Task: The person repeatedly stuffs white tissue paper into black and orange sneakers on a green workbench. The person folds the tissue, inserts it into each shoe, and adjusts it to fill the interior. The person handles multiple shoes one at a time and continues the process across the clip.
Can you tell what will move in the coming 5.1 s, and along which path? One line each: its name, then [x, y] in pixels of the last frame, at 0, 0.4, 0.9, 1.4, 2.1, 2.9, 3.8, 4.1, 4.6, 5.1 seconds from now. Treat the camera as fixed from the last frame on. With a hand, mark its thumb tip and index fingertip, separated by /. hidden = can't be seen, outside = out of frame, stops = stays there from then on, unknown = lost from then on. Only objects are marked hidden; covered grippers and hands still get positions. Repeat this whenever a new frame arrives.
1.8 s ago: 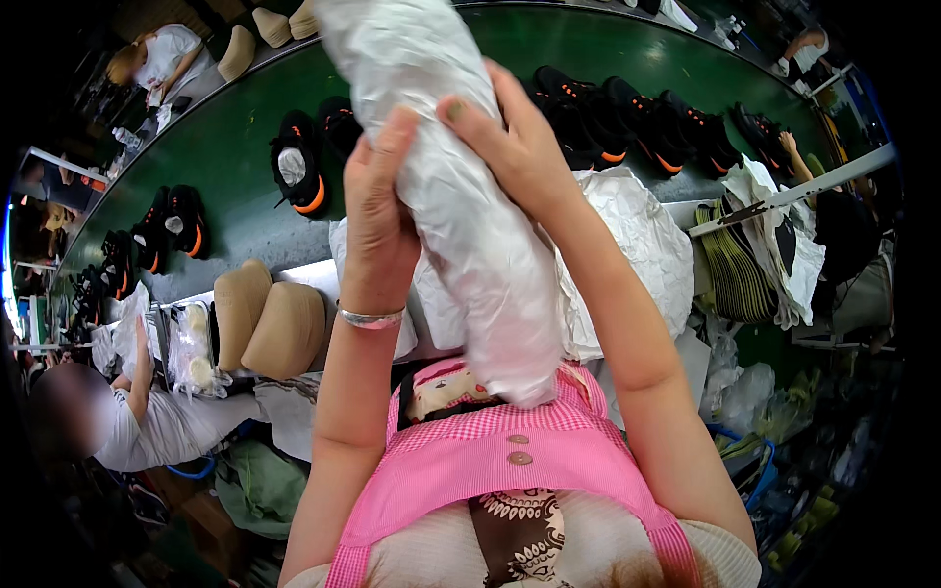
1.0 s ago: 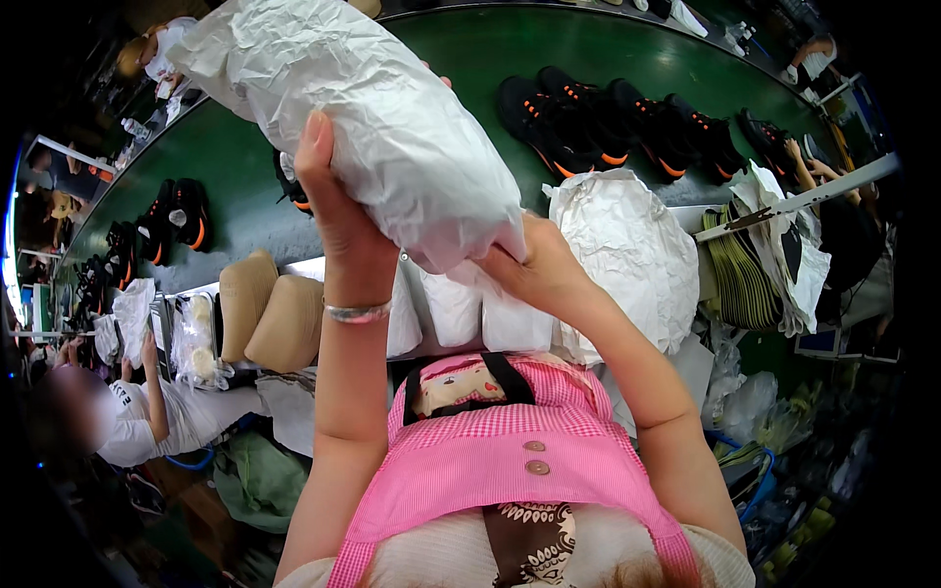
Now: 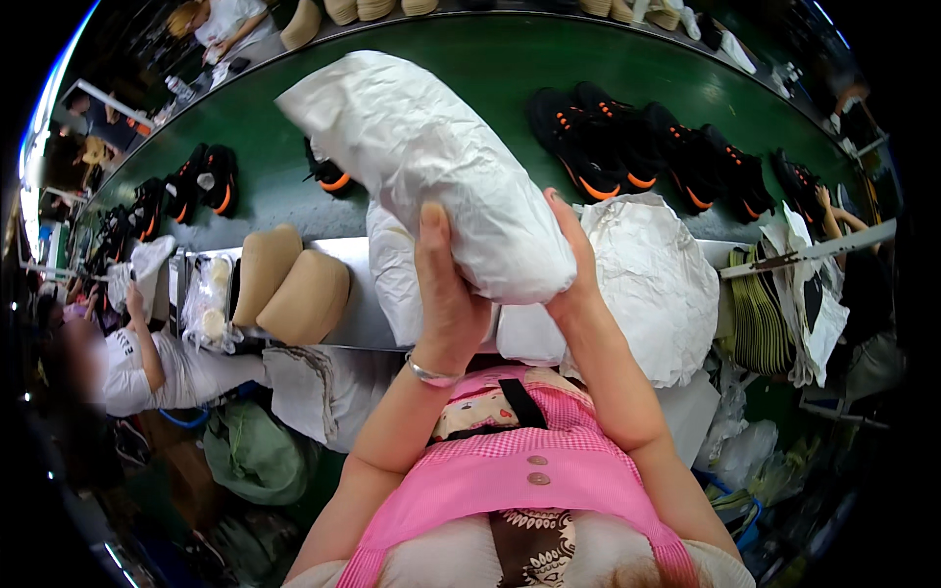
white tissue-wrapped shoe stuffing: [434, 176] [423, 169] [374, 172] [374, 133] [391, 131] [384, 156] [381, 163] [373, 157] [373, 168] [346, 162]
black and orange sneaker: [379, 120] [379, 120] [379, 120] [381, 117] [400, 144] [392, 154] [387, 158] [382, 157] [381, 162] [371, 140]
left hand: [422, 206]/[454, 175] [436, 172]/[403, 148] [365, 149]/[382, 152] [376, 125]/[385, 108] [414, 128]/[401, 136] [403, 140]/[397, 139] [400, 189]/[382, 186] [394, 177]/[375, 178] [397, 184]/[373, 183] [368, 176]/[354, 170]
right hand: [563, 189]/[521, 184] [494, 244]/[533, 200] [411, 222]/[430, 173] [420, 179]/[453, 146] [418, 161]/[444, 144] [398, 177]/[426, 146] [398, 174]/[402, 141] [390, 163]/[400, 140] [365, 157]/[361, 150] [353, 158]/[351, 156]

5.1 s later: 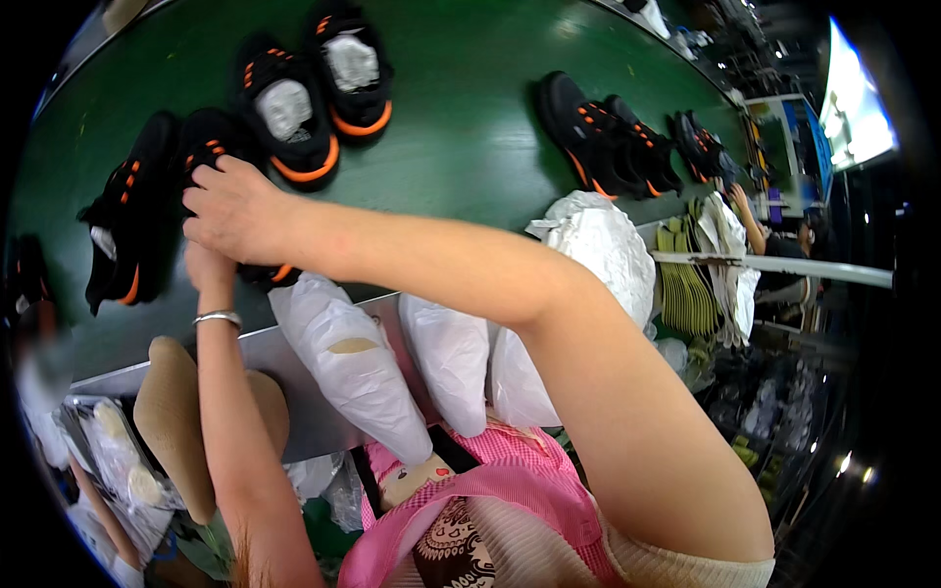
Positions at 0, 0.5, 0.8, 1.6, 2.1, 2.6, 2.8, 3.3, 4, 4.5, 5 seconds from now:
white tissue-wrapped shoe stuffing: [192, 241] [138, 250] stops
black and orange sneaker: [228, 169] [149, 237] stops
black and orange sneaker: [643, 144] [637, 146] [610, 138] [550, 159] stops
white tissue-covered shoe insert: [353, 367] [353, 367] [353, 367] [319, 398] [323, 412] [484, 430] [516, 406] [567, 367] [592, 325] [562, 330] [590, 324]
white tissue paper sheet: hidden [575, 291] [575, 291] [575, 291] [575, 291] [575, 291] [569, 290] [596, 295] [676, 334] [609, 291] [604, 292]
left hand: [231, 218]/[207, 210] [180, 303]/[156, 280] [220, 393]/[205, 375] [298, 388]/[282, 370] [290, 424]/[275, 384] [475, 456]/[445, 406] [508, 432]/[469, 380] [555, 382]/[531, 345] [579, 331]/[556, 303] [551, 325]/[532, 305] [578, 323]/[560, 304]
right hand: [218, 229]/[215, 225] [608, 154]/[633, 150] [598, 150]/[610, 135] [316, 396]/[308, 355] [540, 312]/[544, 301] [601, 272]/[607, 269] [609, 261]/[615, 253] [579, 273]/[600, 254] [689, 274]/[685, 273] [567, 274]/[571, 279] [552, 282]/[560, 275]

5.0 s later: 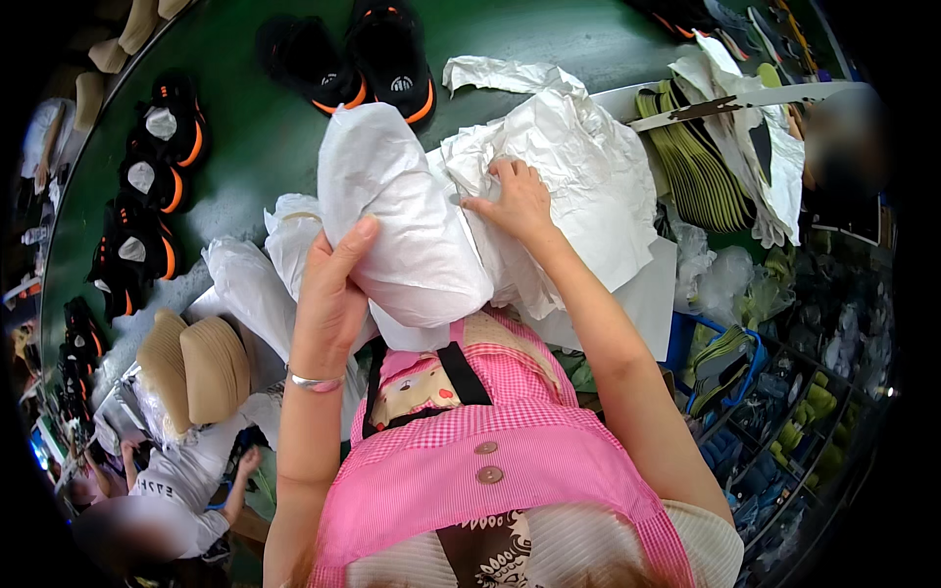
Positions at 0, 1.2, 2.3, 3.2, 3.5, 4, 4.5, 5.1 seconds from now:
white tissue-covered shoe insert: [400, 218] [478, 134] [452, 200] [461, 97] [464, 65] [454, 95] [406, 84] [370, 73]
white tissue paper sheet: [566, 184] [697, 229] [453, 219] [446, 170] [489, 129] [481, 151] [437, 148] [364, 77]
left hand: [365, 220]/[375, 202] [468, 136]/[472, 123] [421, 109]/[445, 97] [478, 40]/outside [344, 25]/outside [420, 55]/[424, 36] [353, 86]/[386, 60] [234, 86]/[302, 11]
right hand: [490, 182]/[497, 172] [757, 114]/[734, 95] [448, 62]/outside [460, 142]/[472, 7] [499, 123]/outside [496, 28]/[482, 7] [448, 131]/[491, 73] [504, 176]/[512, 137]

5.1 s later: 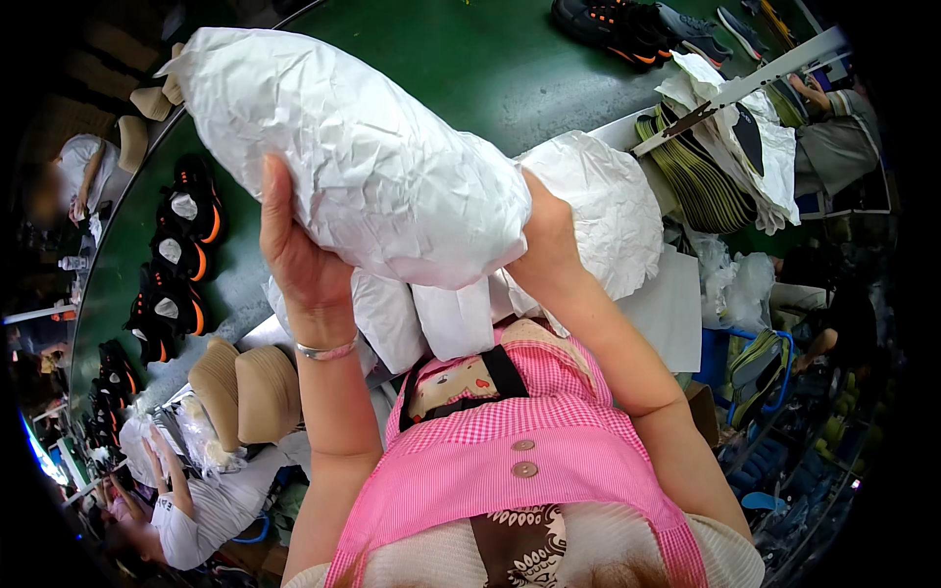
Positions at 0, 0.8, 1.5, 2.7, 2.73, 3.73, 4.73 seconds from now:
black and orange sneaker: [291, 161] [291, 161] [291, 161] [291, 161] [291, 161] [241, 174] [248, 178]
white tissue-covered shoe insert: [353, 159] [429, 139] [431, 167] [365, 214] [356, 210] [269, 172] [277, 165]
white tissue paper sheet: [353, 159] [429, 139] [431, 167] [365, 214] [356, 210] [269, 172] [277, 165]
left hand: [257, 179]/[296, 118] [363, 174]/[377, 141] [400, 201]/[420, 177] [298, 182]/[323, 171] [293, 183]/[318, 173] [264, 173]/[262, 162] [265, 155]/[273, 144]
right hand: [476, 223]/[478, 190] [523, 156]/[475, 155] [503, 177]/[464, 186] [394, 242]/[394, 166] [385, 241]/[383, 167] [280, 173]/[260, 143] [276, 182]/[290, 160]

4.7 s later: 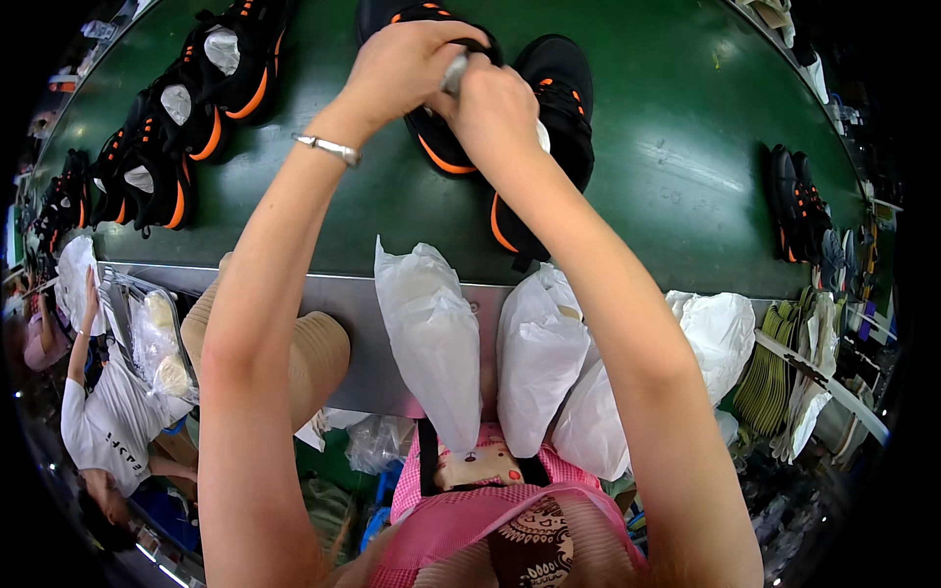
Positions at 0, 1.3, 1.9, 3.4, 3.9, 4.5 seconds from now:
black and orange sneaker: [432, 85] [482, 88] [453, 80] [437, 74] [346, 76] [365, 85]
black and orange sneaker: [550, 140] [558, 157] [545, 137] [513, 111] [429, 114] [467, 145]
white tissue-covered shoe insert: [456, 73] [484, 114] [453, 112] [450, 69] [360, 84] [390, 99]
white tissue paper sheet: [456, 73] [484, 114] [453, 112] [450, 69] [360, 84] [390, 99]
left hand: [456, 47]/[477, 39] [465, 154]/[464, 147] [464, 97]/[458, 100] [454, 66]/[447, 82] [352, 64]/[367, 72] [359, 66]/[376, 64]
right hand: [432, 93]/[475, 78] [516, 156]/[513, 141] [491, 160]/[489, 147] [471, 146]/[462, 116] [378, 149]/[368, 138] [495, 194]/[500, 181]

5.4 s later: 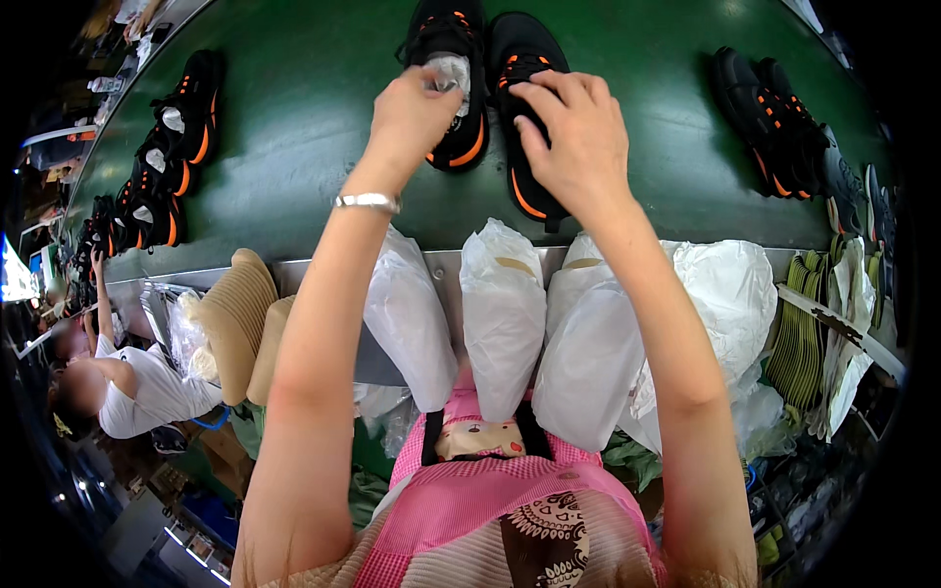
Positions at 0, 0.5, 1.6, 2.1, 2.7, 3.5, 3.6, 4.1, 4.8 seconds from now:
black and orange sneaker: [447, 76] [442, 126] [419, 73] stops
black and orange sneaker: [534, 118] [525, 138] [502, 117] stops
white tissue-covered shoe insert: [448, 79] hidden [411, 87] stops
white tissue paper sheet: [448, 79] hidden [411, 87] stops
white tissue-covered shoe insert: [410, 316] [410, 316] [438, 287] [423, 331] [524, 247] [611, 255] [619, 263] [680, 207] [660, 93]
white tissue paper sheet: [723, 309] [723, 309] [723, 309] [694, 326] [714, 334] [790, 383] [803, 393] [798, 360] [733, 338]
left hand: [461, 89]/[433, 78] [465, 27]/outside [490, 318]/[504, 278] [531, 420]/[533, 360] [690, 370]/[700, 333] [717, 279]/[703, 260] [722, 287]/[709, 266] [786, 296]/[781, 256] [789, 268]/[795, 234]
right hand: [531, 121]/[523, 90] [550, 79]/[544, 59] [520, 311]/[529, 268] [661, 276]/[663, 280] [722, 279]/[712, 289] [863, 423]/[865, 412] [865, 442]/[867, 430] [842, 399]/[837, 396] [749, 337]/[828, 270]

